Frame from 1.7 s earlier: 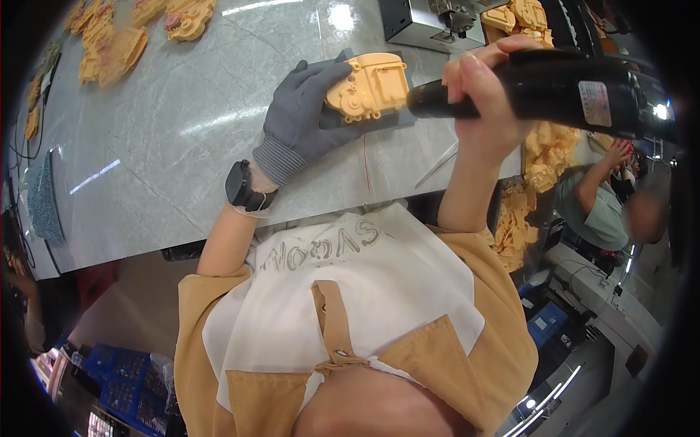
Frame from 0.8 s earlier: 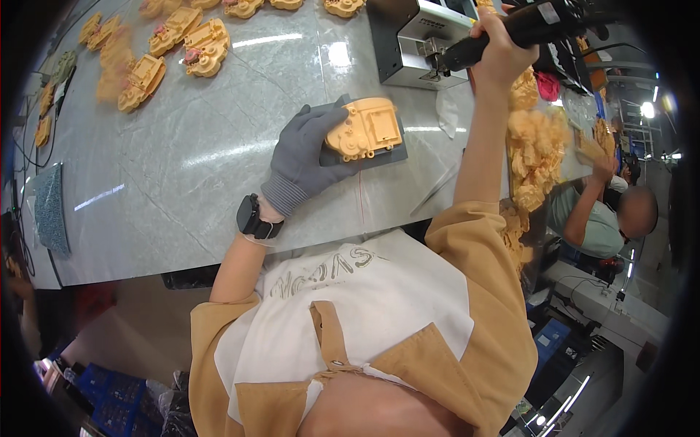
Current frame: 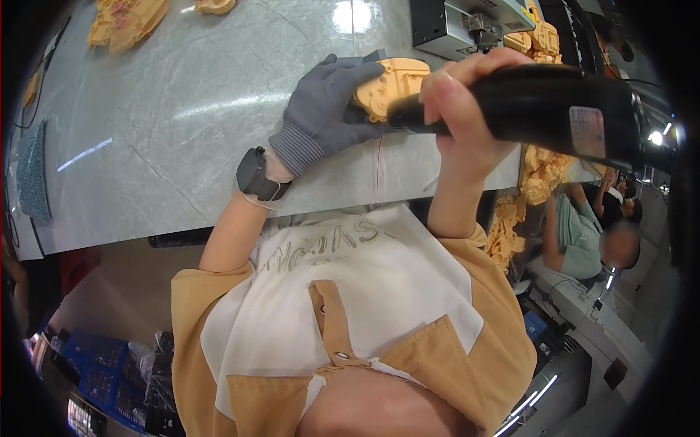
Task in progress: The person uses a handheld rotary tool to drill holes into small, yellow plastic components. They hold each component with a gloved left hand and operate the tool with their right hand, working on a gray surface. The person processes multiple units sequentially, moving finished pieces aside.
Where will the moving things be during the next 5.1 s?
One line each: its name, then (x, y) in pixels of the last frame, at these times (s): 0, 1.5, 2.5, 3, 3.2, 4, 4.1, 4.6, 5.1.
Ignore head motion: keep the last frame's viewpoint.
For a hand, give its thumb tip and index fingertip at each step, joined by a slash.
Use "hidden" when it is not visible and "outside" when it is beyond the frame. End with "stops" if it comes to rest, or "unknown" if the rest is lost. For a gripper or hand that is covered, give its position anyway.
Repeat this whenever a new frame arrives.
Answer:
black electric rotary tool: (520, 107) (570, 49) (514, 22) (523, 24) (584, 154) (536, 131) (543, 148) (543, 194) (534, 192)
yellow plastic component: (214, 4) (214, 4) (214, 4) (214, 4) (214, 4) (214, 4) (214, 4) outside (409, 88)
left hand: (380, 125)/(378, 68) (377, 124)/(379, 65) (370, 102)/(367, 57) (374, 101)/(374, 57) (403, 99)/(385, 48) (146, 237)/(141, 235) (110, 246)/(102, 250) outside (402, 77)/(419, 48)
right hand: (435, 78)/(469, 65) (545, 24)/(564, 25) (436, 1)/outside (459, 12)/outside (586, 144)/(608, 119) (548, 121)/(558, 106) (551, 133)/(561, 120) (553, 180)/(564, 168) (544, 177)/(555, 167)

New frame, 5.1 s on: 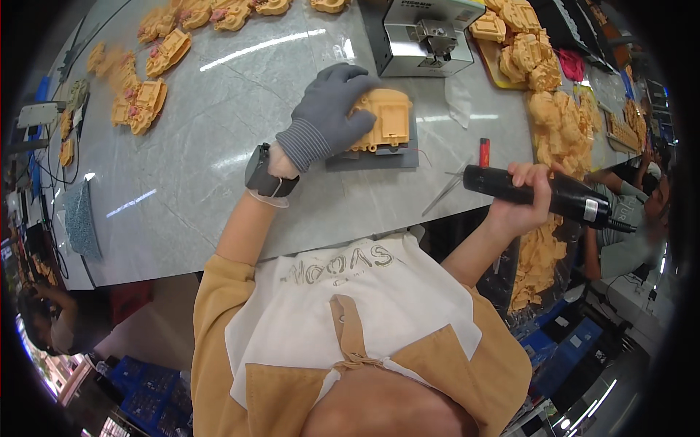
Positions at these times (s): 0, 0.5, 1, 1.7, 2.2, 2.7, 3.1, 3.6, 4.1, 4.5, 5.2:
black electric rotary tool: (536, 193) (538, 184) (534, 183) (537, 175) (536, 175) (537, 168) (528, 18) (526, 64) (474, 84) (453, 88) (447, 93)
yellow plastic component: (377, 119) (386, 130) (375, 142) (373, 148) (396, 124) (402, 112) (343, 113) (343, 121) (351, 123) stops
gray holding fixture: (373, 142) (373, 142) (373, 142) (373, 142) (373, 142) (399, 137) (350, 132) (348, 135) (356, 140) stops
left hand: (365, 111)/(377, 77) (391, 154)/(407, 90) (372, 185)/(397, 120) (356, 181)/(385, 115) (383, 145)/(409, 88) (389, 139)/(405, 77) (365, 149)/(366, 80) (344, 154)/(324, 97) (348, 157)/(332, 102) (345, 157)/(332, 102) (352, 156)/(333, 103)
right hand: (543, 174)/(555, 158) (539, 167)/(553, 149) (535, 163)/(548, 145) (539, 157)/(554, 138) (536, 154)/(549, 136) (541, 145)/(555, 128) outside (472, 38)/(496, 17) (404, 79)/(432, 44) (377, 85)/(407, 63) (384, 99)/(410, 52)

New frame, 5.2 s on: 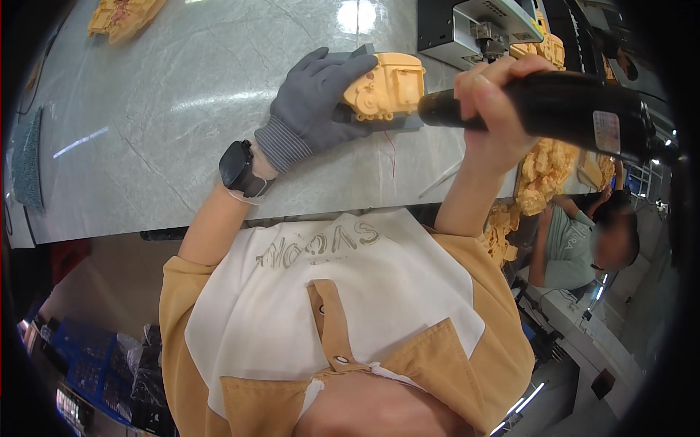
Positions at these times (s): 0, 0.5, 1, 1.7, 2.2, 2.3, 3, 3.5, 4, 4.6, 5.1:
black electric rotary tool: (538, 107) (596, 119) (570, 132) (516, 94) (516, 112) (548, 142) (551, 140) (538, 71) (515, 36) (533, 85) (517, 148)
left hand: (370, 120)/(376, 60) (374, 119)/(378, 56) (369, 121)/(375, 57) (368, 121)/(376, 54) (368, 122)/(375, 53) (367, 123)/(374, 56) (368, 119)/(371, 52) (372, 115)/(367, 51) (374, 113)/(367, 50) (371, 95)/(361, 77) (293, 58)/(353, 51)
right hand: (478, 83)/(515, 55) (590, 86)/(609, 87) (552, 96)/(577, 81) (410, 66)/(455, 40) (440, 79)/(487, 63) (520, 96)/(564, 84) (528, 103)/(563, 84) (492, 27)/(542, 15) (462, 7)/outside (541, 67)/(574, 24) (575, 180)/(646, 148)

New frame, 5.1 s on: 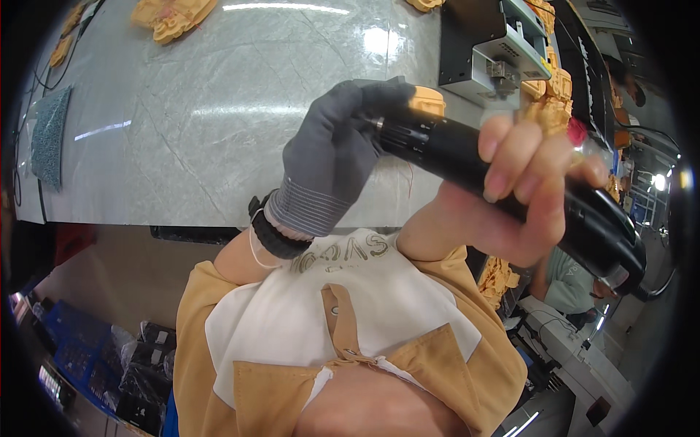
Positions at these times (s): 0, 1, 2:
black electric rotary tool: (512, 177) (525, 213) (551, 190)
left hand: (342, 89)/(392, 90) (360, 109)/(397, 104) (399, 136)/(405, 118)
right hand: (554, 200)/(610, 173) (565, 235)/(610, 220) (583, 198)/(631, 172)

